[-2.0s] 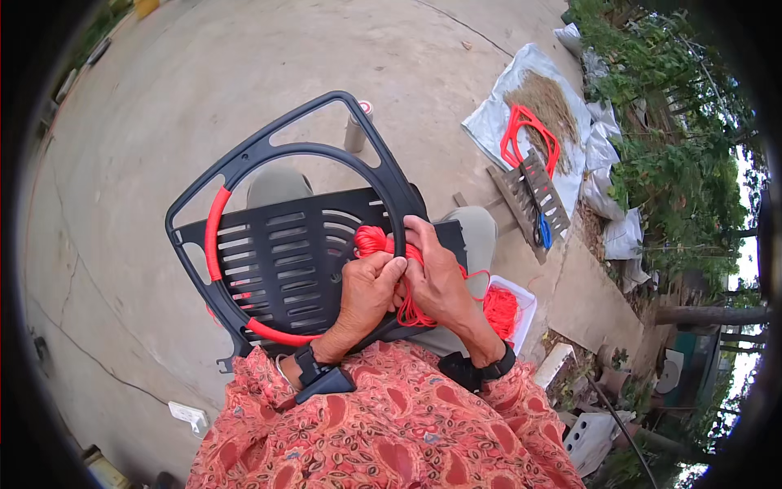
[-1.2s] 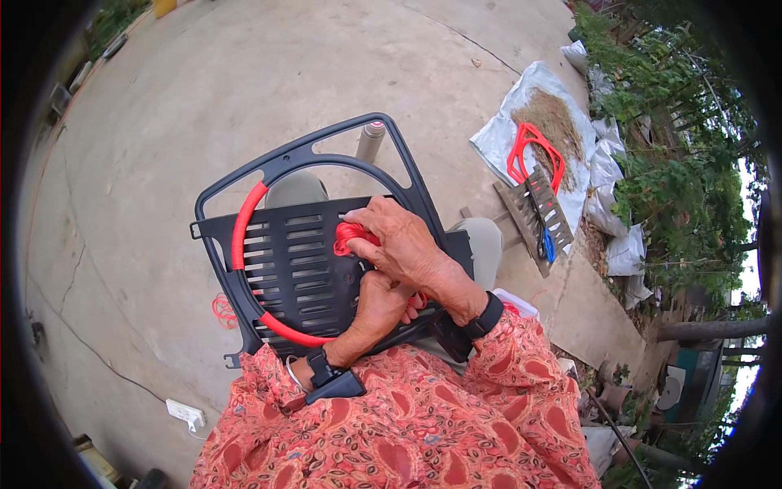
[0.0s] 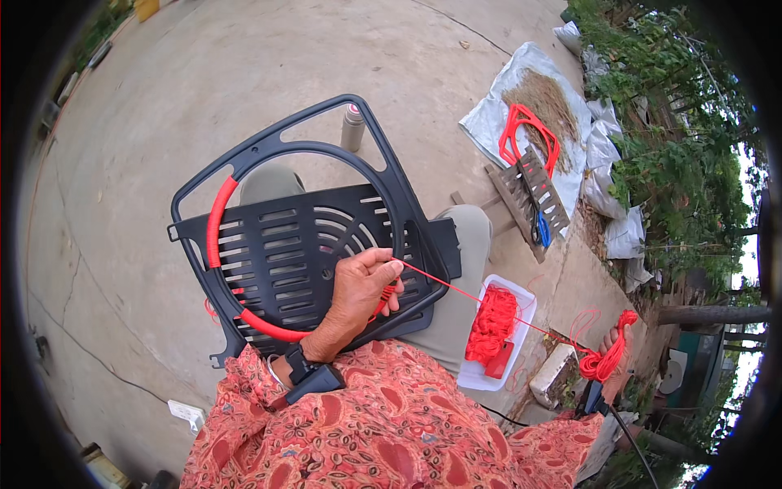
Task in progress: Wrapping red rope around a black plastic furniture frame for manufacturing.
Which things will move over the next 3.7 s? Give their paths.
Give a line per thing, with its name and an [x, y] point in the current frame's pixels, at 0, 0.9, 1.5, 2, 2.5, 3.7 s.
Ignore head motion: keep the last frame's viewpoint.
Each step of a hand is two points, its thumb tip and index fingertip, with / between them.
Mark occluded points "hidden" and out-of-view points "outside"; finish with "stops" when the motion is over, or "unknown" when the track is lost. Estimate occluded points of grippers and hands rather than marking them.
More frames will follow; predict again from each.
red rope bundle: [610, 348] [446, 301] [411, 276] [402, 268] [337, 234] [556, 318]
left hand: [398, 263]/[397, 257] [398, 257]/[406, 271] [403, 262]/[407, 272] [405, 256]/[407, 271] [402, 259]/[404, 272] [395, 252]/[403, 259]
right hand: [631, 325]/[621, 326] [443, 300]/[451, 281] [422, 265]/[418, 246] [378, 242]/[394, 226] [325, 236]/[330, 208] [564, 299]/[560, 285]

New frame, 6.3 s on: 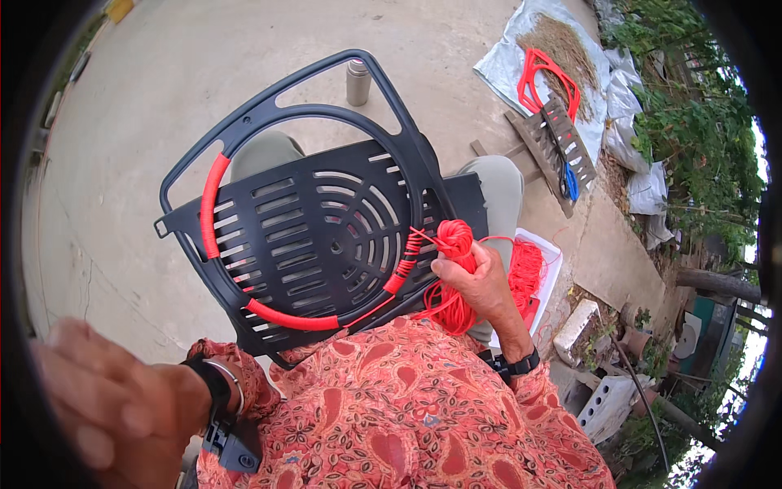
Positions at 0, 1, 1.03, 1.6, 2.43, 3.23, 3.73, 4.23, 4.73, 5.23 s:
black plastic ring frame: [308, 205] [322, 199] [322, 198] [314, 202] [341, 199] [345, 194] [330, 189] [352, 185] [393, 184] [438, 161]
red rope bundle: [455, 276] [496, 270] [497, 266] [486, 253] [470, 259] [471, 239] [447, 237] [430, 235] [456, 214] [464, 188]
left hand: [79, 375]/[123, 372] [424, 222]/[437, 234] [425, 222]/[437, 235] [435, 224]/[428, 249] [421, 219]/[403, 246] [415, 217]/[403, 242] [436, 225]/[432, 246] [441, 233]/[438, 244] [461, 237]/[458, 257] [464, 216]/[457, 229]
right hand: [439, 264]/[440, 253] [479, 258]/[480, 253] [481, 253]/[483, 249] [485, 255]/[493, 220] [441, 251]/[462, 235] [436, 241]/[445, 228] [432, 206]/[435, 190] [411, 194]/[412, 189] [434, 202]/[439, 189] [454, 170]/[474, 158]

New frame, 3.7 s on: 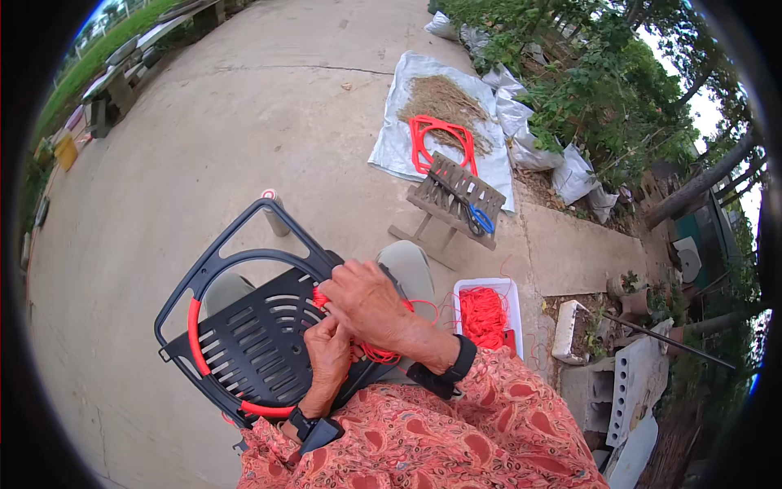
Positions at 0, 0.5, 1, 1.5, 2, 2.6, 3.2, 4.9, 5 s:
black plastic ring frame: [263, 320] [276, 313] [302, 302] [334, 269] [416, 287] [426, 294] [420, 295] [387, 297] [352, 310]
red rope bundle: [354, 324] [353, 327] [363, 302] [353, 282] [535, 326] [531, 419] [559, 375] [512, 358] [507, 368]
left hand: [348, 318]/[354, 334] [358, 322]/[361, 331] [374, 318]/[380, 334] [378, 300]/[377, 312] [428, 310]/[427, 324] [432, 309]/[425, 321] [424, 310]/[422, 328] [397, 302]/[394, 323] [396, 310]/[392, 328]
right hand: [333, 306]/[330, 294] [324, 302]/[322, 298] [341, 301]/[340, 290] [339, 273]/[350, 257] [551, 287]/[517, 289] [524, 417]/[529, 410] [557, 379]/[564, 375] [535, 350]/[513, 334] [508, 353]/[504, 341]

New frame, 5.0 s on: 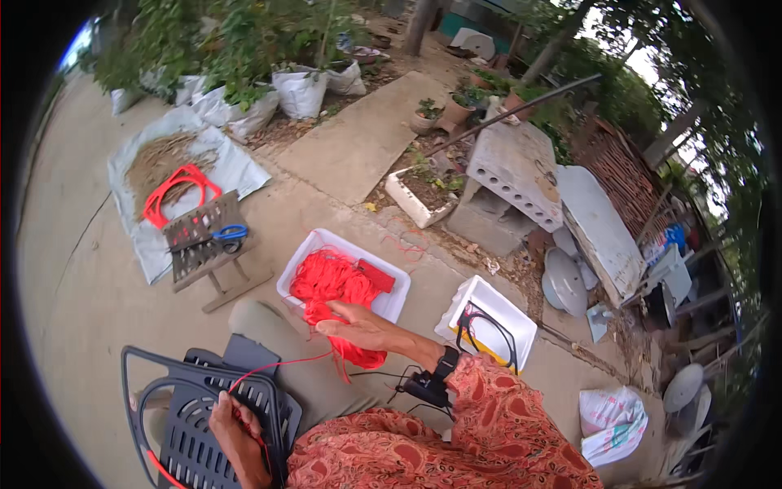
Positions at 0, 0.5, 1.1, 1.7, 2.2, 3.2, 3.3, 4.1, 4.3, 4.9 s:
black plastic ring frame: [199, 430] [191, 455] [190, 468] [200, 464] [207, 461] [198, 463] stops
red rope bundle: [342, 333] [270, 402] [228, 420] [221, 422] [242, 419] [186, 390] [212, 357] [252, 381] [248, 407] [228, 412]
left hand: [219, 396]/[234, 407] [218, 409]/[238, 418] [210, 416]/[227, 423] [224, 412]/[245, 421] [233, 413]/[252, 419] [222, 415]/[240, 423] [221, 416]/[239, 424] [216, 424]/[229, 413] [220, 423]/[230, 413] [217, 423]/[218, 421]
right hand: [320, 330]/[319, 312] [274, 412]/[254, 392] [242, 424]/[214, 413] [225, 415]/[208, 410] [209, 418]/[201, 413] [149, 360]/[150, 360] [173, 312]/[175, 322] [247, 390]/[242, 372] [256, 416]/[241, 404] [239, 415]/[217, 407]

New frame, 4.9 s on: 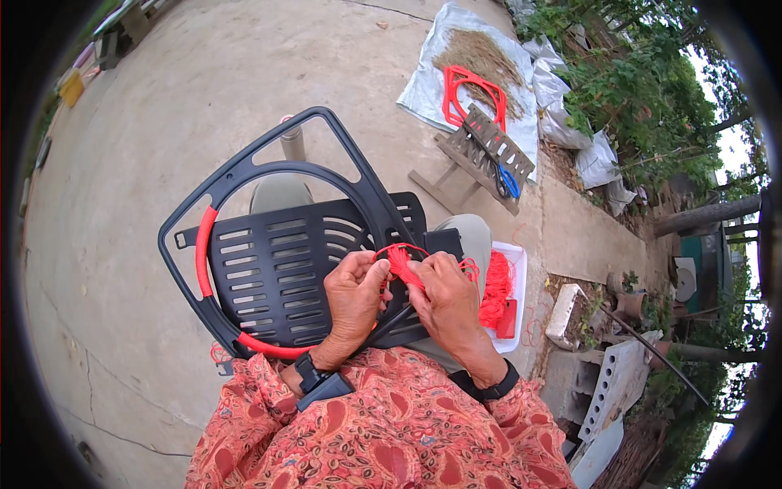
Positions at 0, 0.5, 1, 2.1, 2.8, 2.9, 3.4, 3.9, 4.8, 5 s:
black plastic ring frame: [291, 244] [294, 247] [296, 250] [296, 252] [313, 252] [312, 251] [314, 246] [317, 249] stops
red rope bundle: [413, 274] [389, 265] [394, 278] [346, 238] [380, 220] [465, 265] [553, 325] [567, 306] [472, 289] [474, 262]
left hand: [384, 261]/[381, 259] [388, 266]/[385, 267] [390, 266]/[389, 269] [381, 265]/[379, 261] [392, 275]/[390, 274] [391, 270]/[390, 270] [396, 266]/[399, 266] [399, 277]/[403, 286] [405, 264]/[408, 278] [407, 264]/[411, 277]
right hand: [414, 287]/[415, 260] [401, 270]/[399, 236] [376, 249]/[376, 239] [334, 234]/[333, 207] [409, 177]/[386, 176] [492, 211]/[457, 214] [554, 300]/[549, 303] [568, 280]/[564, 282] [453, 275]/[457, 272] [455, 238]/[458, 244]

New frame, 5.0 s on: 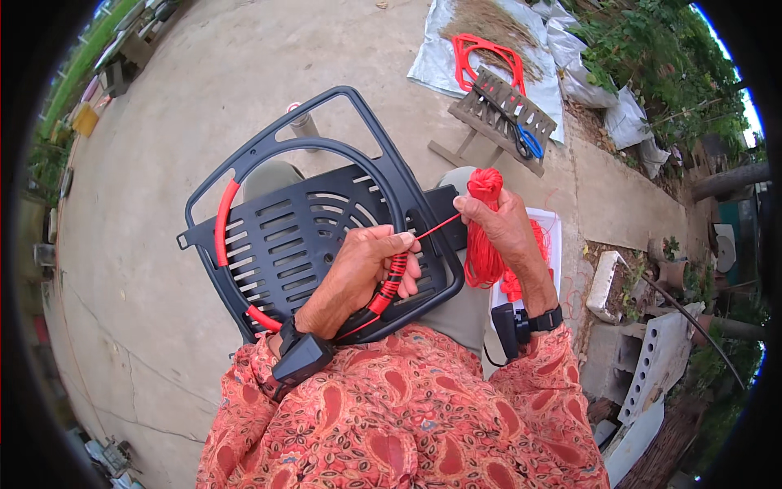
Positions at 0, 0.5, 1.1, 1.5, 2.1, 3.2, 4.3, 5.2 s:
black plastic ring frame: [315, 225] [316, 228] [315, 227] [318, 230] [317, 233] stops
red rope bundle: [484, 227] [447, 216] [495, 256] [484, 249] [459, 256] [456, 272] [458, 269] [504, 311]
left hand: [408, 235]/[415, 248] [410, 244]/[415, 260] [409, 244]/[415, 259] [409, 247]/[415, 262] [406, 252]/[413, 266] [406, 278]/[409, 295] [399, 290]/[403, 308] [393, 274]/[409, 298]
right hand: [457, 202]/[466, 209] [407, 198]/[417, 203] [466, 248]/[476, 246] [465, 219]/[466, 224] [429, 240]/[439, 230] [431, 250]/[435, 254] [431, 244]/[435, 248] [479, 307]/[492, 309]

